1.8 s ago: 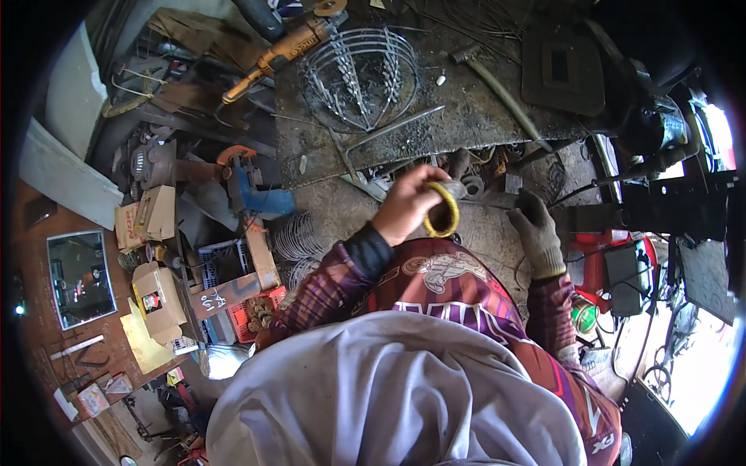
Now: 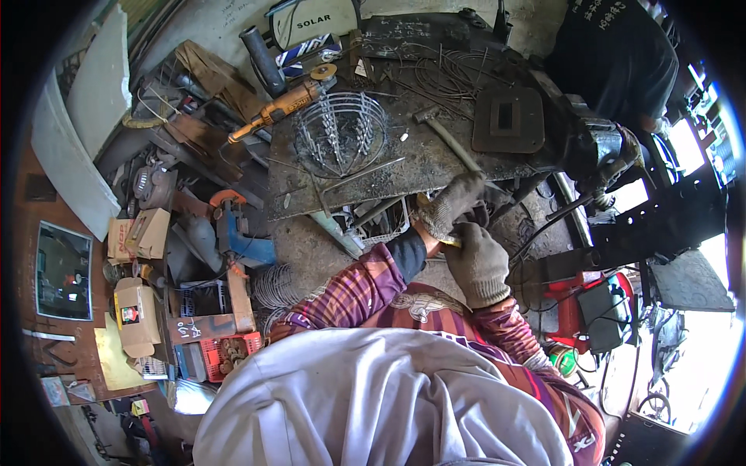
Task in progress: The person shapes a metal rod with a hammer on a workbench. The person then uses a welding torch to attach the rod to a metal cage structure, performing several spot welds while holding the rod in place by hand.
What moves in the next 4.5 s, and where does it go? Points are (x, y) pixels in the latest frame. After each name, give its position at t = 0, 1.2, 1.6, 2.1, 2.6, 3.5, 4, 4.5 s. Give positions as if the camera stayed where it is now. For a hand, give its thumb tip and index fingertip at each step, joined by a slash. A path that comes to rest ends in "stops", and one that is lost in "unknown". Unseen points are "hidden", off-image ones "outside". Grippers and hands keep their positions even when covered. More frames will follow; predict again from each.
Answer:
left hand: (466, 199)/(475, 182) (446, 196)/(448, 208) (455, 236)/(452, 242) (448, 239)/(447, 240) (427, 233)/(431, 231) (282, 191)/(290, 194) (285, 192)/(279, 186) (293, 198)/(285, 194)
right hand: (448, 241)/(457, 230) (418, 248)/(424, 240) (420, 240)/(419, 230) (420, 239)/(429, 230) (379, 230)/(388, 223) (412, 173)/(418, 164) (463, 102)/(476, 105) (466, 106)/(472, 109)

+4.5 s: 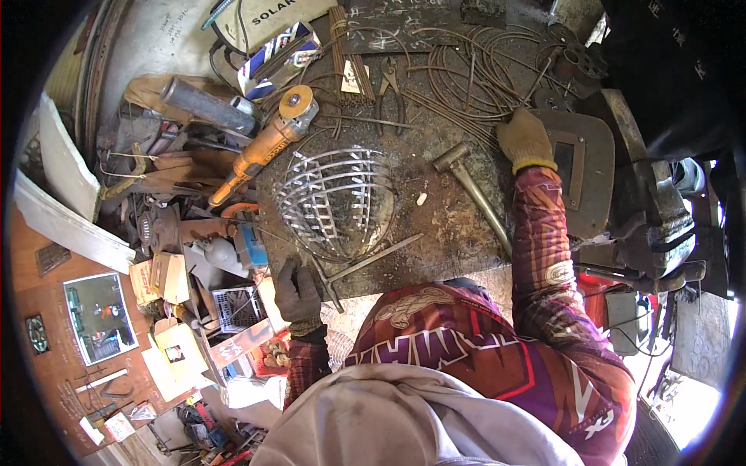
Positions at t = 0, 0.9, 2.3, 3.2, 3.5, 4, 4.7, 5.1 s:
curved rusty metal rod: (504, 68) (514, 57) (330, 189) (336, 189) stops
left hand: (301, 270)/(292, 260) (302, 266)/(293, 258) (297, 230)/(289, 216) (289, 234)/(281, 224) (298, 229)/(289, 223) (289, 233)/(287, 224) (296, 231)/(286, 222) (299, 229)/(287, 221)
right hand: (507, 123)/(514, 121) (509, 115)/(512, 101) (398, 185)/(395, 168) (421, 191)/(426, 176) (402, 190)/(410, 174) (409, 197)/(417, 182) (422, 197)/(429, 181) (414, 192)/(418, 181)

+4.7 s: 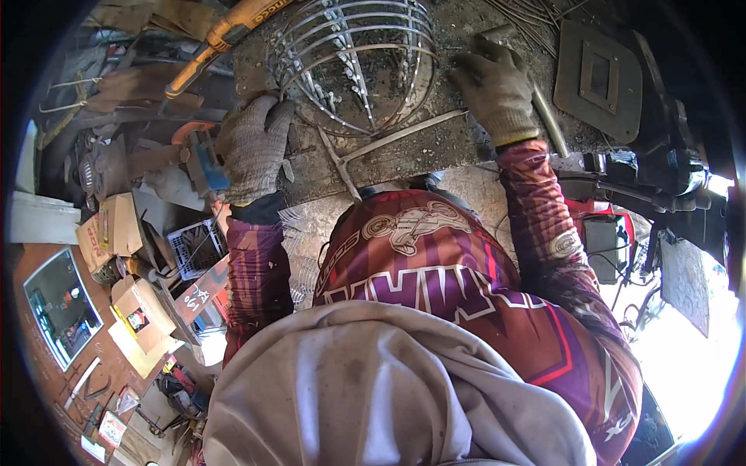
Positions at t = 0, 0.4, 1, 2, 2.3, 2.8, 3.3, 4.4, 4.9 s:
left hand: (288, 107)/(274, 98) (291, 106)/(273, 100) (283, 109)/(270, 100) (270, 116)/(264, 100) (277, 111)/(269, 98) (276, 110)/(270, 99) (289, 111)/(278, 101) stops
right hand: (454, 73)/(460, 58) (444, 67)/(446, 57) (448, 67)/(444, 54) (487, 78)/(490, 63) (469, 73)/(471, 58) (453, 68)/(456, 52) (446, 65)/(451, 51) (448, 48)/(451, 38) (450, 48)/(449, 39)

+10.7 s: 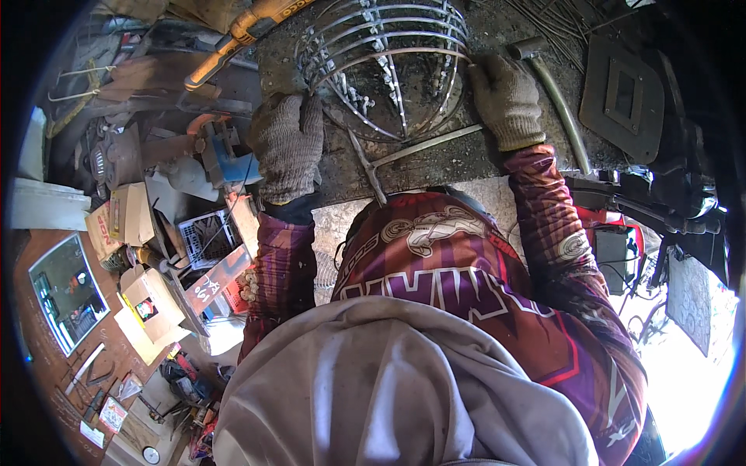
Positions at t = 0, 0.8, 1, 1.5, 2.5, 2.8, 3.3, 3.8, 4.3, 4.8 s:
right hand: (471, 65)/(475, 59) (472, 66)/(477, 60) (473, 66)/(478, 61) (474, 66)/(478, 60) (481, 53)/(483, 46) (480, 54)/(484, 49) (481, 58)/(484, 52) (478, 60)/(483, 55) (475, 64)/(477, 60) (470, 66)/(475, 59)

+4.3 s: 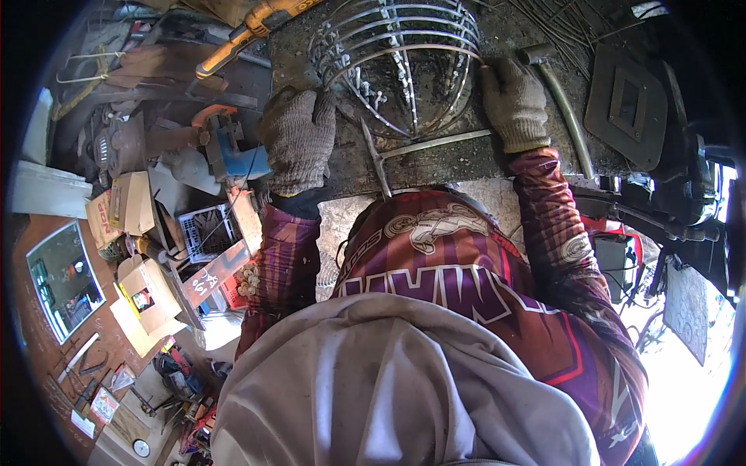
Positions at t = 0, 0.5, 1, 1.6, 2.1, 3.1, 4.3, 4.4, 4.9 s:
curved rusty metal rod: (397, 48) (398, 48) (400, 49) (403, 49) (410, 48) (415, 48) (407, 57) (405, 56) (413, 42)
left hand: (331, 98)/(312, 93) (332, 98)/(311, 91) (331, 98)/(310, 91) (374, 61)/(366, 47) (370, 65)/(363, 47) (365, 68)/(361, 51) (379, 73)/(371, 57) (376, 70)/(372, 51) (367, 65)/(364, 45)
right hand: (484, 67)/(486, 63) (479, 69)/(484, 62) (479, 68)/(485, 62) (477, 69)/(485, 62) (492, 88)/(496, 74) (489, 118)/(493, 99) (446, 78)/(434, 44) (452, 71)/(438, 33) (436, 241)/(452, 224)

